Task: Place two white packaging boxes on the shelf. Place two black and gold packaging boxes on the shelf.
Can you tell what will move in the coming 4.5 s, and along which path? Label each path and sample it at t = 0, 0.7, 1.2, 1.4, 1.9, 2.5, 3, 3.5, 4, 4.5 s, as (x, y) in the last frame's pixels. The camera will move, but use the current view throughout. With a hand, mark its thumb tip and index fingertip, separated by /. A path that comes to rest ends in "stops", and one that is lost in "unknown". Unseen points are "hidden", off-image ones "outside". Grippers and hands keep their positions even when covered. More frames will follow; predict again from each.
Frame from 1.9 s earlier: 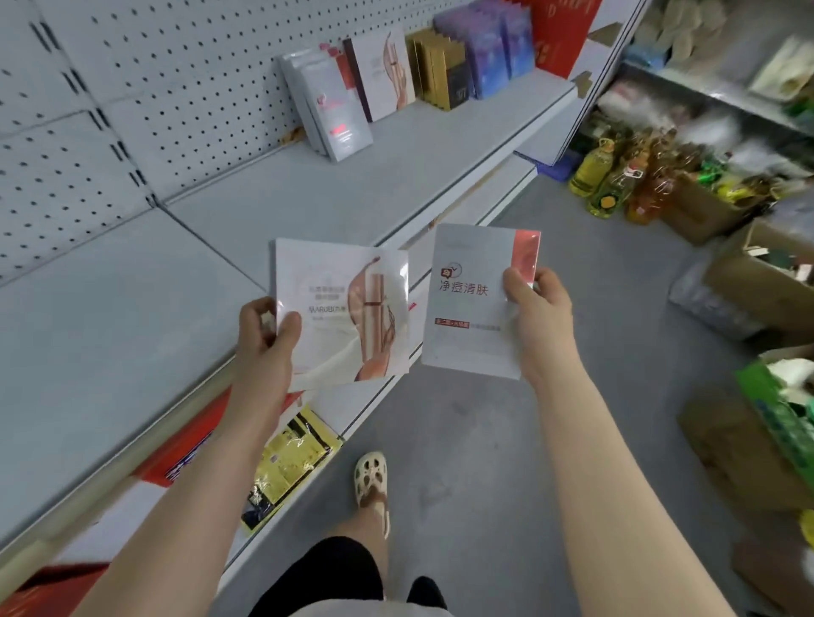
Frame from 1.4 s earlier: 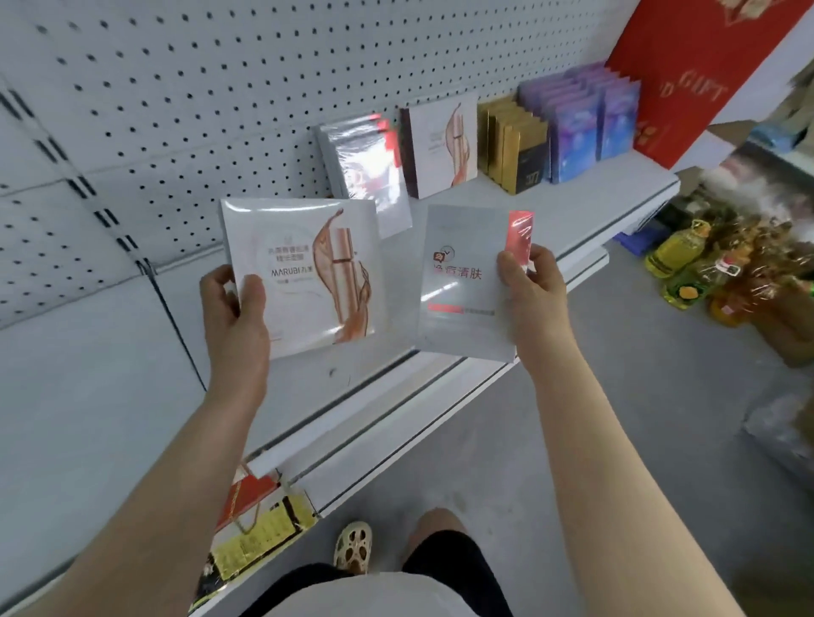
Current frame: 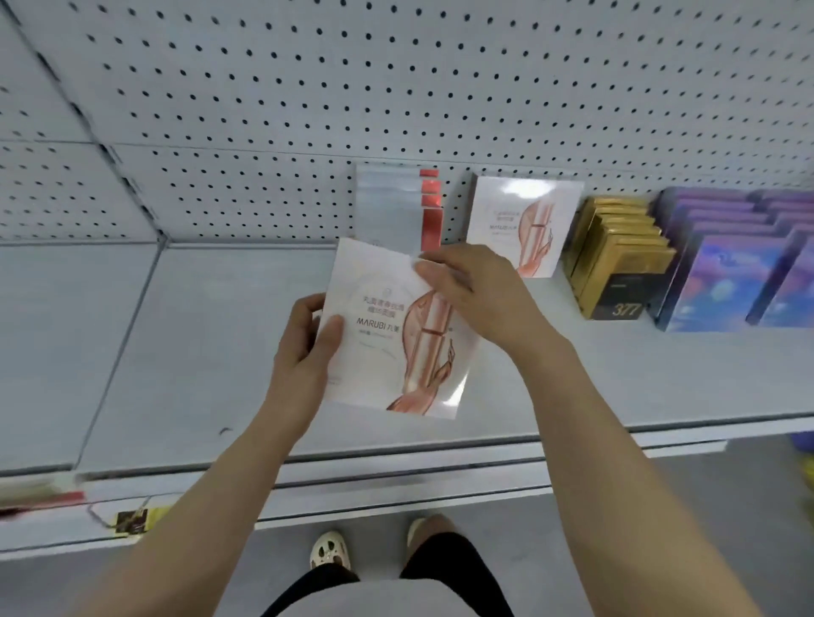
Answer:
white MARUBI box with serum bottle picture: (397, 331) (523, 255) (513, 243) (513, 243) (522, 240) stops
left hand: (340, 318)/(339, 305) (500, 304)/(471, 270) (497, 296)/(466, 262) (493, 293)/(471, 261) (375, 366)/(379, 343) outside outside outside outside outside
right hand: (422, 264)/(419, 262) (537, 220)/(535, 208) (527, 226)/(526, 196) (530, 224)/(530, 189) (469, 313)/(455, 304) outside outside outside outside outside

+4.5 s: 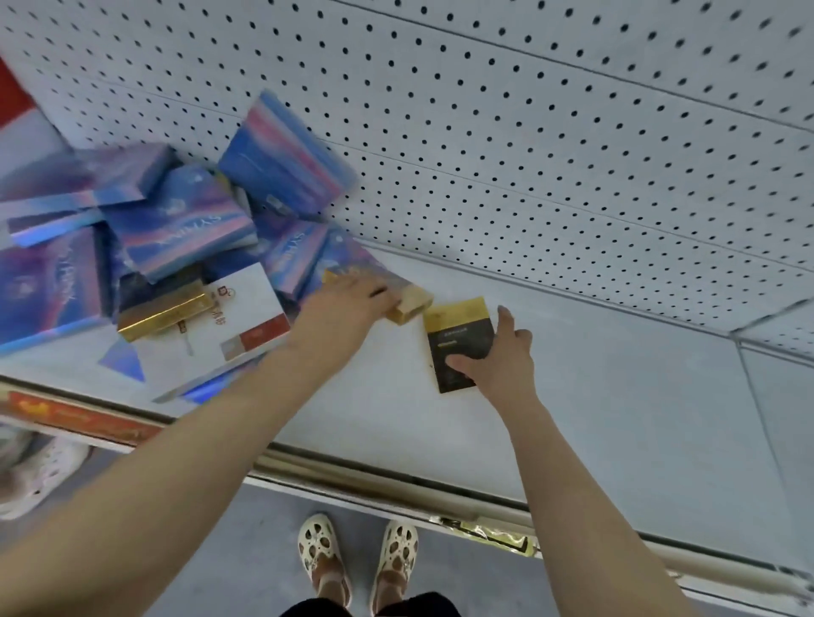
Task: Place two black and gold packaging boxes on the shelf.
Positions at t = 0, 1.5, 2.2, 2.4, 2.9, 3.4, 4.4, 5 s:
black and gold 377 box: (460, 343) (503, 450) (667, 616) outside outside outside outside outside
black and gold 377 box: (382, 293) (363, 408) (558, 509) (703, 595) outside outside outside outside
left hand: (362, 315)/(389, 299) (361, 444)/(368, 369) (546, 475)/(560, 466) (696, 559)/(703, 544) outside outside outside outside
right hand: (449, 357)/(498, 309) (536, 464)/(555, 451) outside outside outside outside outside outside

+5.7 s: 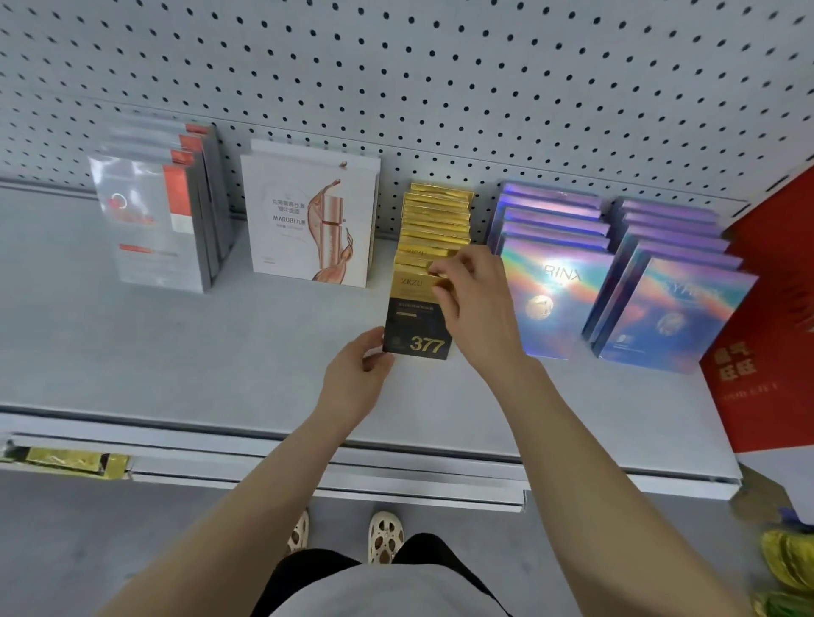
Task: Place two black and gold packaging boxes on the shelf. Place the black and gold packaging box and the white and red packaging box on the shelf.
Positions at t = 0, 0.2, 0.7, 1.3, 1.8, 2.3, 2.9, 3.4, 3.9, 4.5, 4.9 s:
left hand: (385, 351)/(389, 326) (385, 350)/(387, 328) (261, 345)/(268, 322) outside outside outside outside outside outside outside outside
right hand: (440, 289)/(437, 273) (437, 286)/(437, 272) (356, 276)/(352, 266) outside outside outside outside outside outside outside outside

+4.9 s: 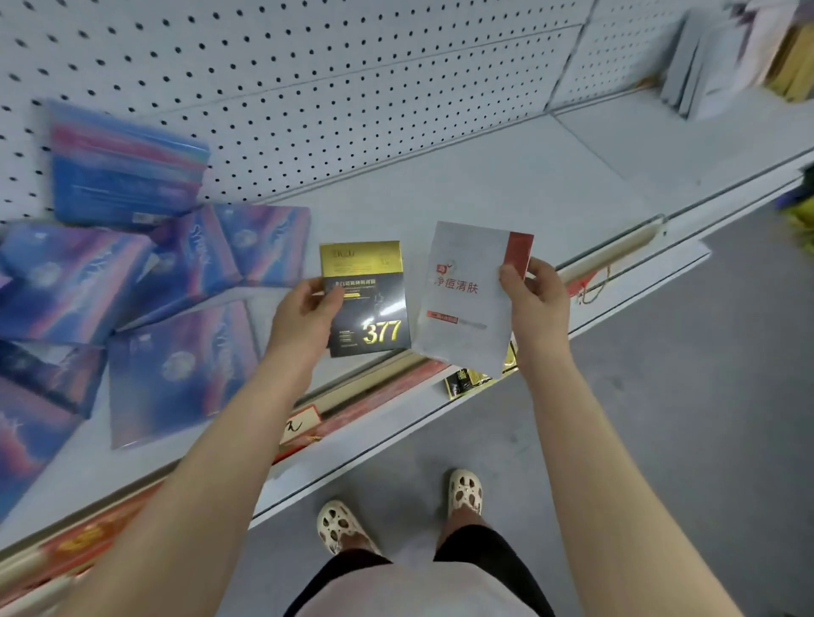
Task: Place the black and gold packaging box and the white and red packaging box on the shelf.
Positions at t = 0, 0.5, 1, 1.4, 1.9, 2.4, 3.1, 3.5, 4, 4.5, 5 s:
black and gold 377 box: (365, 298) (618, 285) (770, 194) (792, 109) (769, 94) (773, 87) outside outside outside outside outside
white box with red corner: (473, 298) (726, 315) outside outside (794, 75) (739, 75) (732, 76) stops
left hand: (336, 288)/(340, 284) (593, 268)/(589, 265) (752, 177)/(740, 181) (766, 98)/(762, 102) (742, 100)/(735, 100) (747, 95)/(737, 96) (791, 79)/(786, 77) outside outside outside outside
right hand: (507, 269)/(507, 264) (767, 294)/(762, 290) outside outside (807, 61)/(813, 32) (755, 57)/(752, 31) outside/(801, 55) outside outside outside outside/(802, 102)

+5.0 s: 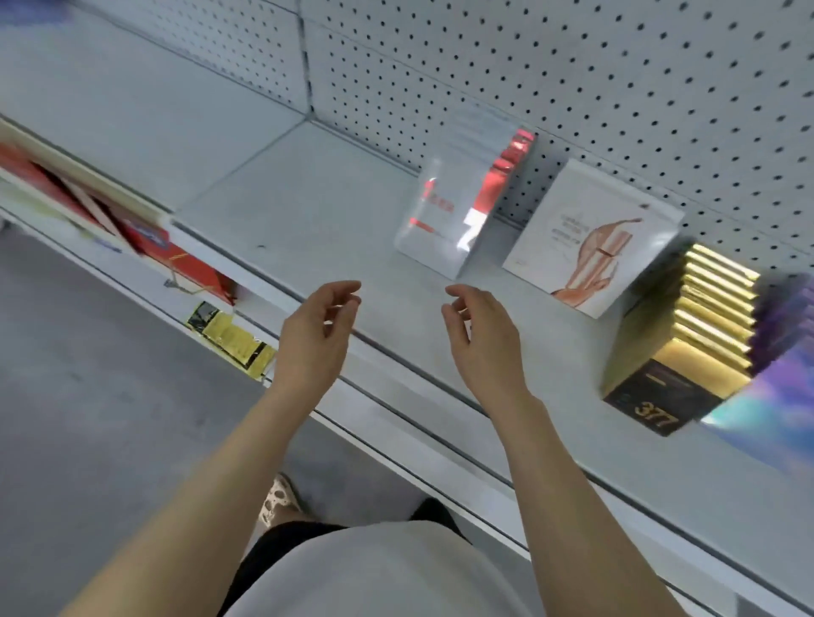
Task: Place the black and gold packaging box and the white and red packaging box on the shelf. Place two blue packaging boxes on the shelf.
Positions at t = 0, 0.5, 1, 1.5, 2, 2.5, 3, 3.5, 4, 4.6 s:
blue holographic SYRINX box: hidden hidden outside outside outside (10, 5) (40, 45) (11, 52) outside outside
blue holographic SYRINX box: hidden (18, 0) (18, 0) (18, 0) (22, 2) (79, 40) (108, 50) (103, 43) (14, 9) outside
left hand: (350, 300)/(361, 284) (29, 217)/(43, 202) outside outside outside outside (11, 40)/(39, 2) outside outside outside
right hand: (450, 307)/(448, 291) (178, 204)/(182, 195) (66, 78)/(70, 73) (2, 9)/outside outside/(12, 14) (75, 51)/(73, 50) (75, 54)/(134, 41) (77, 33)/(128, 46) outside/(3, 10) outside

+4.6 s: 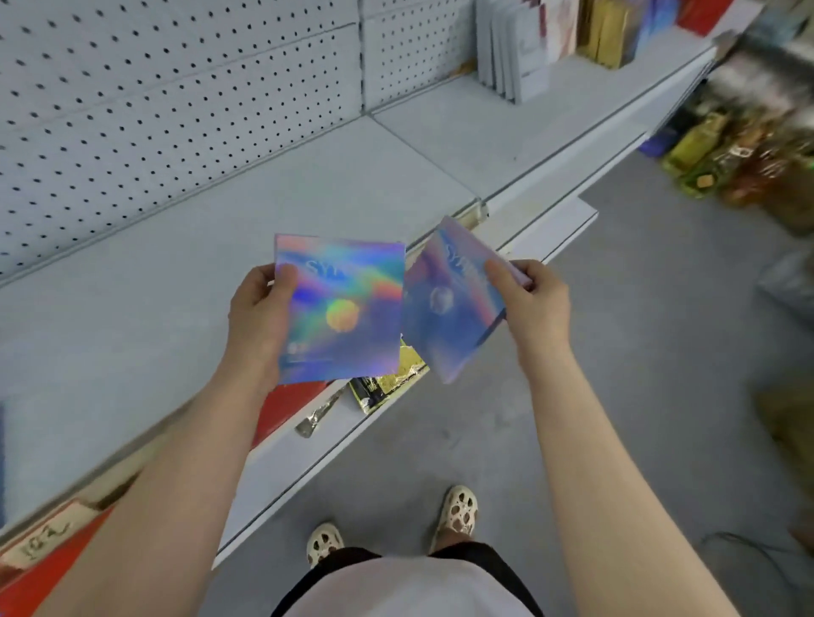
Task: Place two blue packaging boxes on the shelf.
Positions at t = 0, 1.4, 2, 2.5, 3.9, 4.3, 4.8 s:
blue holographic SYRINX box: (340, 309) (683, 58) outside outside outside outside outside
blue holographic SYRINX box: (455, 299) (732, 76) outside (673, 5) (655, 6) stops
left hand: (288, 265)/(297, 275) (665, 28)/(665, 35) outside outside (656, 35)/(638, 30) (663, 26)/(648, 25) (684, 54)/(673, 51)
right hand: (492, 265)/(496, 279) (779, 44)/(782, 46) outside outside outside outside (676, 32)/(662, 35)

